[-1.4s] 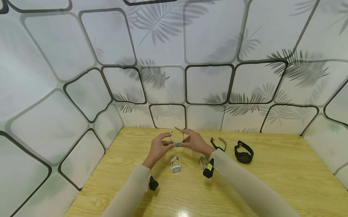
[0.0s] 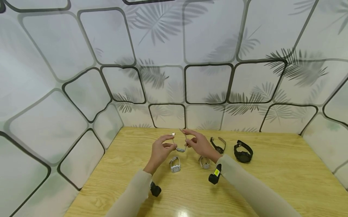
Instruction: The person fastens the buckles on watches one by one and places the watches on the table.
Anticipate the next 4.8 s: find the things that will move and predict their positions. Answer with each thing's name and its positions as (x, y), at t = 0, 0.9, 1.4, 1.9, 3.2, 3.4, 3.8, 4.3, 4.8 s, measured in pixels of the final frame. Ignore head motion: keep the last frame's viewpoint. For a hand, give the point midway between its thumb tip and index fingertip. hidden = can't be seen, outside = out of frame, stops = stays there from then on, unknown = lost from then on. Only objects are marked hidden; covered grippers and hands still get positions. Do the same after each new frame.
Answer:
light blue watch: (181, 148) (181, 151) (181, 152) (182, 153) (183, 156) (183, 156) (183, 156) (184, 153) (184, 150)
right hand: (183, 135) (185, 136) (185, 137) (185, 139) (186, 142) stops

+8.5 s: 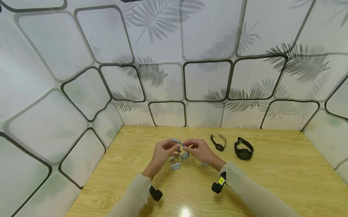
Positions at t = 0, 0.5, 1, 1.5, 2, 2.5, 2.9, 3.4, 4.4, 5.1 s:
right hand: (182, 146) (182, 147) (182, 149) (182, 148) (185, 139) (182, 138) (181, 139) (184, 137) (188, 134) (187, 134)

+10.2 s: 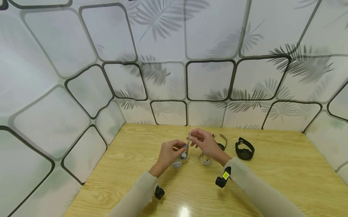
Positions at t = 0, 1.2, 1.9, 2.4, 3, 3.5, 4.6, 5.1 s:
right hand: (189, 136) (187, 143) (186, 141) (186, 143) stops

